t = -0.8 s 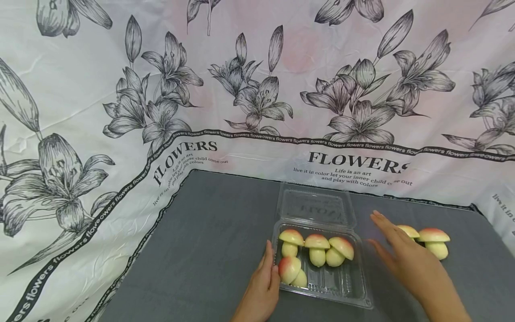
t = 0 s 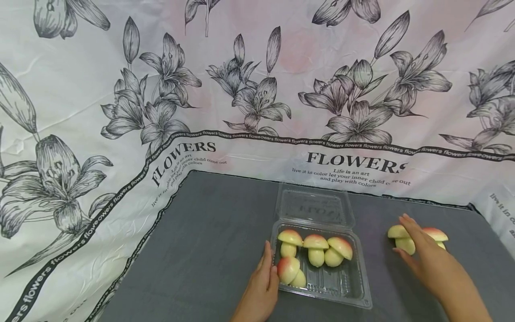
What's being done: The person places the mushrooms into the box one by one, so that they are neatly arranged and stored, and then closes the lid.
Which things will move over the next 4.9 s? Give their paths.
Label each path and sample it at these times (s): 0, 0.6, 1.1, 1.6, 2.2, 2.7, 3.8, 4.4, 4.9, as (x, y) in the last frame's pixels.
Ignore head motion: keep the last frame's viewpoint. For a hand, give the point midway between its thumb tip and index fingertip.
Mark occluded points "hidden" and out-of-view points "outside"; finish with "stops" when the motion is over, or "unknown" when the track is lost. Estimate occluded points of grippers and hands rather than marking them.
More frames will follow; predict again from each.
yellow mushroom with red-tipped cap: (402, 238) (402, 238) (402, 238) (402, 238) (402, 237) (393, 231) (366, 231) (347, 241) (332, 253)
right hand: (399, 233) (405, 237) (405, 237) (403, 235) (404, 236) (398, 233) (374, 233) (357, 243) (342, 256)

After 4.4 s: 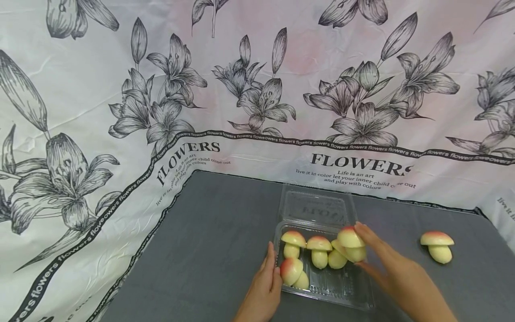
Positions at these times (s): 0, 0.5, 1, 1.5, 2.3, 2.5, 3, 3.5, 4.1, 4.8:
yellow mushroom with red-tipped cap: (352, 243) (337, 255) (325, 263) (320, 267) (318, 271) (318, 271) stops
right hand: (362, 245) (346, 258) (334, 267) (327, 270) (325, 272) (325, 272) (327, 271) (341, 267) (372, 249) (400, 236)

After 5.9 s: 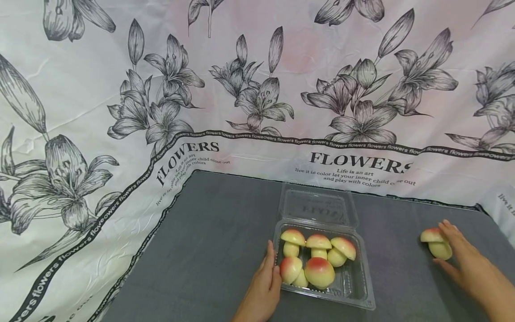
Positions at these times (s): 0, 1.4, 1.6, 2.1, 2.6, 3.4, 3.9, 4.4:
yellow mushroom with red-tipped cap: (437, 242) (441, 242) (442, 243) (440, 246) (437, 242) (425, 238) (415, 238) (406, 240)
right hand: (436, 236) (443, 237) (443, 238) (444, 244) (441, 238) (429, 238) (420, 240) (406, 241)

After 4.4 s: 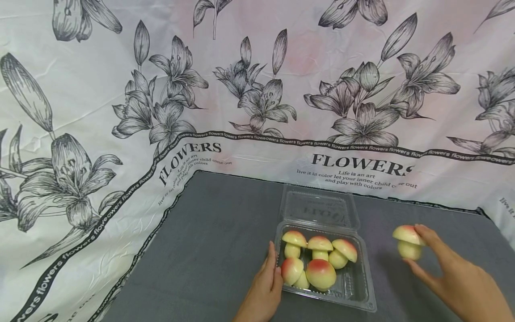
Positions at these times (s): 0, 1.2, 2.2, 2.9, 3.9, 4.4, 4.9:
yellow mushroom with red-tipped cap: (410, 241) (376, 255) (354, 269) (349, 273) (344, 281) stops
left hand: (281, 252) (282, 252) (281, 252) (281, 252) (281, 252) (280, 251) (276, 216)
right hand: (408, 244) (384, 258) (357, 272) (353, 278) (350, 280) (368, 257) (372, 226)

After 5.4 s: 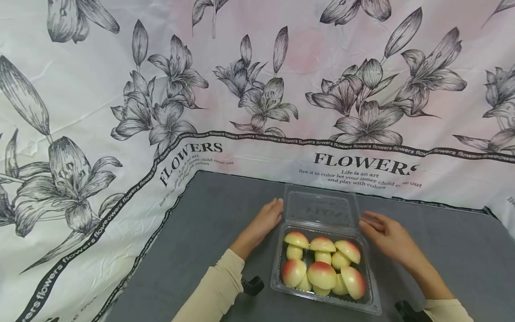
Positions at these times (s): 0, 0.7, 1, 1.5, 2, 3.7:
clear plastic box with hinged lid: (323, 248) (326, 240) (326, 241) (327, 255) (326, 259) (325, 261)
left hand: (282, 198) (281, 184) (284, 185) (282, 211) (282, 257) (282, 274)
right hand: (364, 216) (376, 204) (386, 204) (397, 234) (379, 280) unknown

